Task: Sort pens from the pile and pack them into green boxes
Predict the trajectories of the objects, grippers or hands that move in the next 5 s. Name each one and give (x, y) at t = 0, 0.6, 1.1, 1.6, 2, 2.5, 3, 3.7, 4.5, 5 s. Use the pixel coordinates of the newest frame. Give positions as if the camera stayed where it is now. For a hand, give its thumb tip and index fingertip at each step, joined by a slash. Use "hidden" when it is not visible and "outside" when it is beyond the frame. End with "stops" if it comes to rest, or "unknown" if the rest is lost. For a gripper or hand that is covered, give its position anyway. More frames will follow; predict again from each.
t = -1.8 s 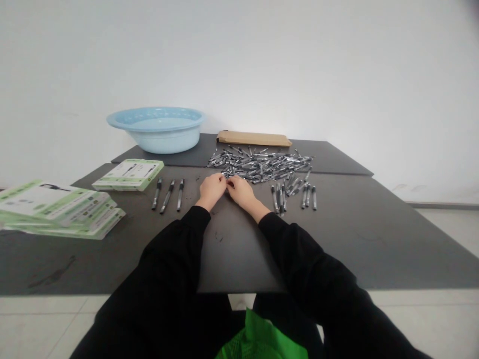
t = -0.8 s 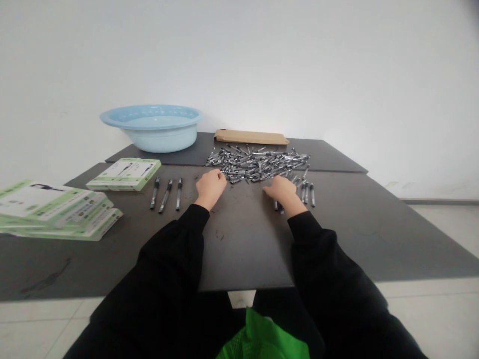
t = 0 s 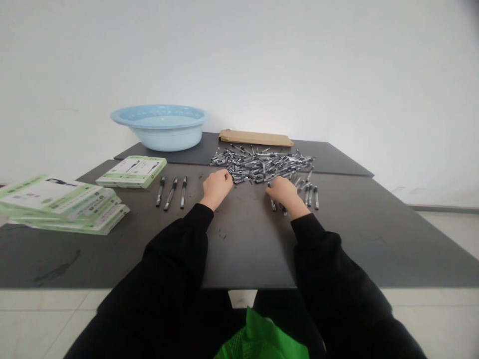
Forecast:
clear pen with black grip: (272, 198) (248, 180) (248, 183) (256, 183) (254, 183) (254, 183) (252, 184) (252, 186) (251, 177) (277, 181)
left hand: (226, 177)/(229, 182) (251, 174)/(252, 179) (248, 175)/(245, 185) (257, 182)/(252, 191) (253, 181)/(247, 194) (256, 182)/(253, 190) (255, 183)/(252, 190) (255, 184)/(251, 191) (252, 177)/(244, 188) (263, 193)/(257, 201)
right hand: (270, 189)/(272, 189) (249, 177)/(245, 178) (258, 179)/(256, 181) (320, 178)/(317, 179) (321, 178)/(318, 179) (308, 178)/(305, 179) (281, 195)/(280, 197) (281, 197)/(272, 196) (263, 187)/(258, 187) (301, 151)/(304, 174)

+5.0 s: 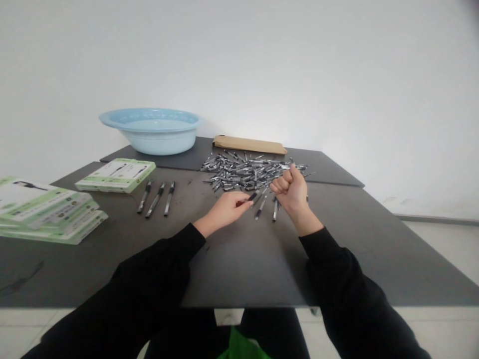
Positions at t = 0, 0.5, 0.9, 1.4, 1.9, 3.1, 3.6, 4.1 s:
clear pen with black grip: (260, 192) (263, 198) (263, 198) (263, 199) (248, 200) (204, 172) (232, 192) (236, 194)
left hand: (252, 202)/(245, 211) (256, 209)/(247, 217) (256, 209)/(247, 218) (257, 211)/(248, 219) (252, 199)/(243, 209) (209, 169)/(202, 181) (239, 197)/(233, 204) (240, 198)/(235, 205)
right hand: (290, 161)/(293, 184) (289, 162)/(293, 187) (288, 162)/(292, 187) (285, 162)/(291, 188) (268, 176)/(266, 176) (223, 191)/(221, 194) (258, 183)/(260, 186) (254, 184)/(256, 188)

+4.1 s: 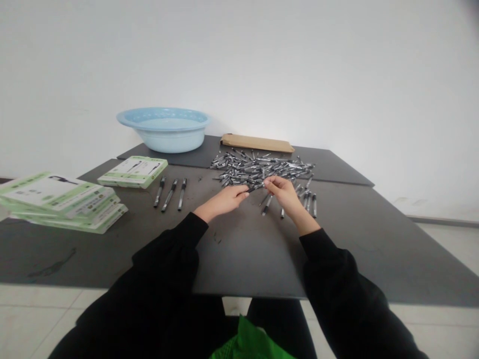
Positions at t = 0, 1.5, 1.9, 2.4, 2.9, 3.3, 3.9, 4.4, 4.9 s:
left hand: (249, 195)/(245, 201) (253, 190)/(252, 198) (254, 189)/(249, 193) (253, 187)/(252, 193) (252, 184)/(253, 195) (253, 187)/(254, 196) (252, 189)/(256, 199) stops

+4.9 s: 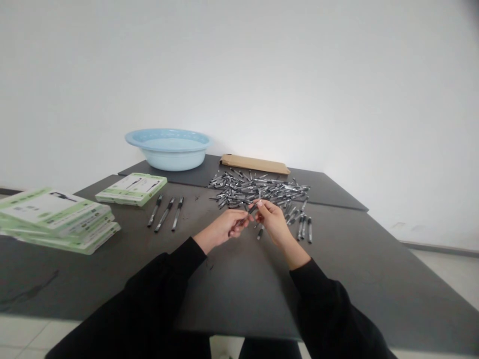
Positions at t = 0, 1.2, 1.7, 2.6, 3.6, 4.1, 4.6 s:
clear pen with black grip: (245, 217) (252, 213) (253, 211) (222, 201) (233, 205) (237, 207) (240, 206)
left hand: (250, 215)/(251, 221) (253, 214)/(250, 222) (253, 215)/(251, 225) (230, 195)/(228, 201) (238, 205)/(236, 211) (240, 208)/(239, 214) (241, 206)/(241, 213)
right hand: (258, 201)/(253, 204) (265, 198)/(261, 203) (266, 199)/(260, 204) (243, 207)/(239, 206) (268, 190)/(266, 192) (264, 191)/(264, 195) (258, 195)/(259, 194)

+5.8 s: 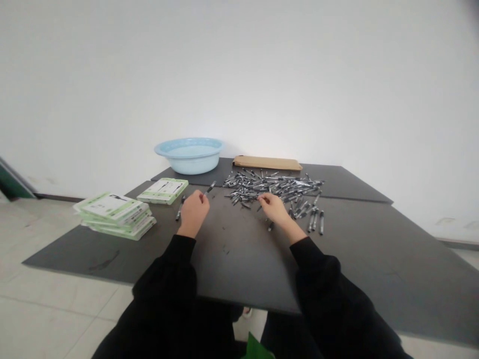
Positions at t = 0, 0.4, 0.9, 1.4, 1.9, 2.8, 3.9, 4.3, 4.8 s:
clear pen with black grip: (207, 192) (192, 207) (196, 204) (199, 203) (199, 205) stops
clear pen with black grip: (271, 226) (271, 226) (271, 226) (271, 226) (271, 226) (266, 214) (270, 214) (274, 201) (283, 211)
left hand: (205, 197)/(205, 200) (190, 209)/(189, 211) (195, 207)/(192, 207) (206, 204)/(196, 197) (206, 197)/(197, 189) (250, 208)/(258, 205) (252, 199)/(257, 200) (254, 200)/(255, 203) (267, 221)/(270, 224)
right hand: (261, 199)/(256, 201) (256, 207)/(250, 208) (256, 207)/(250, 209) (257, 208)/(251, 210) (281, 209)/(275, 201) (272, 216)/(266, 215) (271, 216)/(268, 217) (281, 195)/(279, 196) (312, 179)/(312, 202)

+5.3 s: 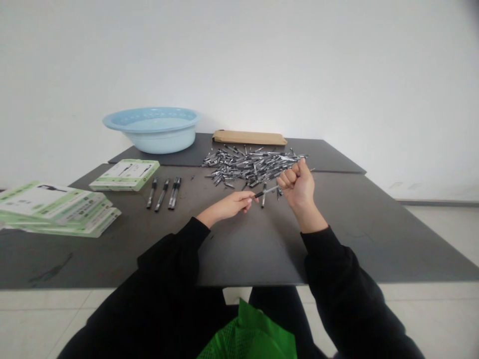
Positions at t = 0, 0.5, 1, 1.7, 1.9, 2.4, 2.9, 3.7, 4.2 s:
clear pen with black grip: (269, 190) (270, 191) (271, 192) (271, 192) (270, 193) (270, 194) (257, 184) (227, 173) (224, 177)
left hand: (253, 202)/(257, 204) (254, 203)/(257, 206) (255, 205)/(258, 209) (253, 206)/(257, 210) (253, 206)/(257, 210) (252, 207)/(256, 212) (250, 197)/(255, 198) (229, 176)/(233, 178) (228, 178)/(232, 177)
right hand: (303, 153)/(302, 178) (301, 154)/(300, 179) (301, 155)/(300, 180) (304, 155)/(304, 180) (304, 155)/(305, 180) (302, 155)/(304, 179) (278, 166)/(277, 167) (311, 183)/(301, 178) (293, 186)/(288, 185)

